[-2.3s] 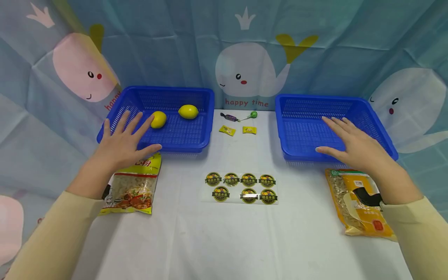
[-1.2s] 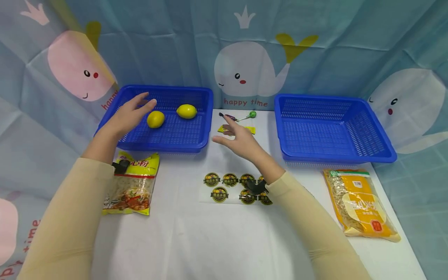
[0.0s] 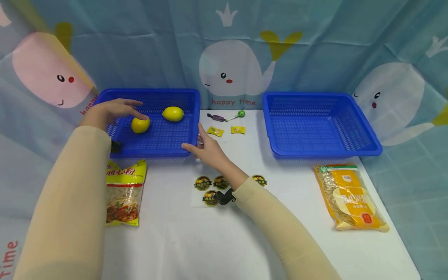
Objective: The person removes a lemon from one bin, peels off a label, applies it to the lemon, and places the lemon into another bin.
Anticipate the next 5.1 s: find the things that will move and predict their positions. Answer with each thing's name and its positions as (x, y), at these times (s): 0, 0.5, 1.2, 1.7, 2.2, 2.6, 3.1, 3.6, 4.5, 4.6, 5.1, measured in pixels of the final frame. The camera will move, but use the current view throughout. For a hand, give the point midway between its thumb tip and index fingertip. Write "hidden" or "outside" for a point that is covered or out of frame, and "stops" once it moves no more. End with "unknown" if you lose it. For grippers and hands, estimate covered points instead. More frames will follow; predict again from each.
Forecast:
yellow lemon: (140, 124) (137, 123) (154, 119) (150, 120) (155, 111) (175, 128) (207, 146) (230, 149) (231, 153) stops
left hand: (139, 108) (134, 119) (143, 117) (144, 116) (152, 107) (171, 122) (204, 142) (220, 151) stops
right hand: (186, 132) (186, 132) (186, 132) (186, 132) (189, 131) (197, 131) (208, 143) (231, 148) (230, 152) stops

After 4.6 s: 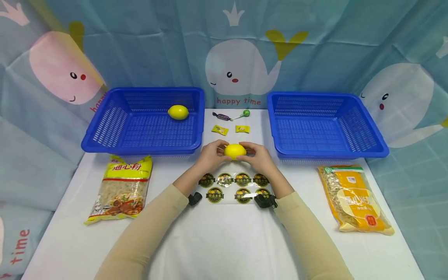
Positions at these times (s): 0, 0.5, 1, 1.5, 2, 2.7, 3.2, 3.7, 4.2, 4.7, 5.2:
round black and gold label: (206, 180) (206, 180) (206, 180) (206, 180) (206, 180) (207, 182) (211, 182) (213, 177) (210, 167) (213, 165) (215, 166)
left hand: (226, 151) (225, 151) (225, 152) (224, 150) (217, 156) (203, 177) (207, 179) (207, 176) (205, 166) (207, 166) (210, 166)
right hand: (233, 151) (232, 150) (232, 151) (231, 148) (237, 150) (223, 182) (224, 185) (225, 176) (225, 178) (227, 164) (223, 153)

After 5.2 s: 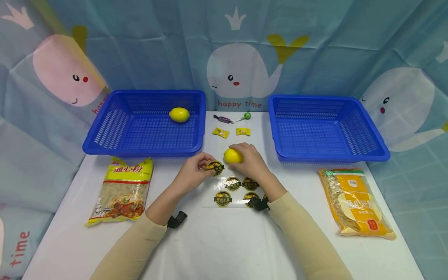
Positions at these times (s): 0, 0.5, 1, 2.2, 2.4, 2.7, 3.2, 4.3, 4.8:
yellow lemon: (234, 156) (229, 160) (231, 160) (231, 163) (233, 164) (232, 164) (233, 164) (235, 166) (236, 167)
round black and gold label: (216, 168) (220, 166) (221, 164) (229, 164) (230, 165) (231, 165) (232, 164) (235, 167) (236, 167)
left hand: (211, 168) (220, 164) (222, 163) (221, 164) (220, 164) (219, 164) (222, 156) (230, 162) (232, 163)
right hand: (224, 155) (225, 154) (226, 155) (229, 158) (230, 158) (231, 158) (233, 156) (300, 136) (366, 131)

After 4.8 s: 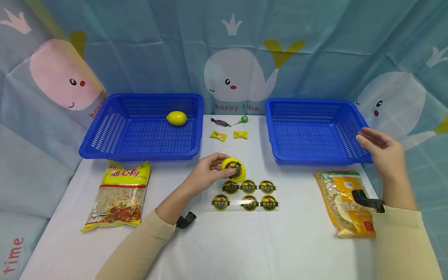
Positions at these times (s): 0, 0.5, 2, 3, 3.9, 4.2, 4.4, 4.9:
yellow lemon: (234, 170) (236, 167) (292, 142) (300, 129) stops
round black and gold label: (234, 170) (237, 168) (296, 146) hidden hidden hidden hidden hidden
left hand: (229, 166) (232, 163) (291, 140) (285, 144) (235, 129) (196, 108) (180, 101) unknown
right hand: (360, 133) (381, 144) (379, 144) (380, 144) (293, 129) (240, 135) (214, 138) unknown

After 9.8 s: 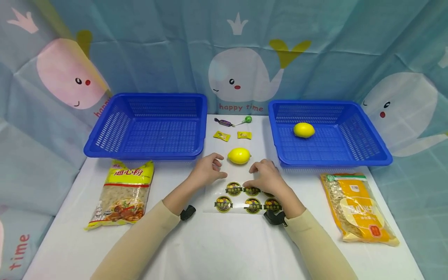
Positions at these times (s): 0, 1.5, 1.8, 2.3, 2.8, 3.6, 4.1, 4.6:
round black and gold label: (223, 205) (229, 202) (229, 201) (228, 193) (228, 185) (226, 200) (230, 197) (221, 181)
clear sheet of labels: (243, 198) (247, 197) (248, 196) (248, 191) (248, 184) (248, 186) stops
left hand: (221, 167) (217, 179) (218, 179) (222, 183) (221, 187) (220, 205) (223, 200) (218, 182)

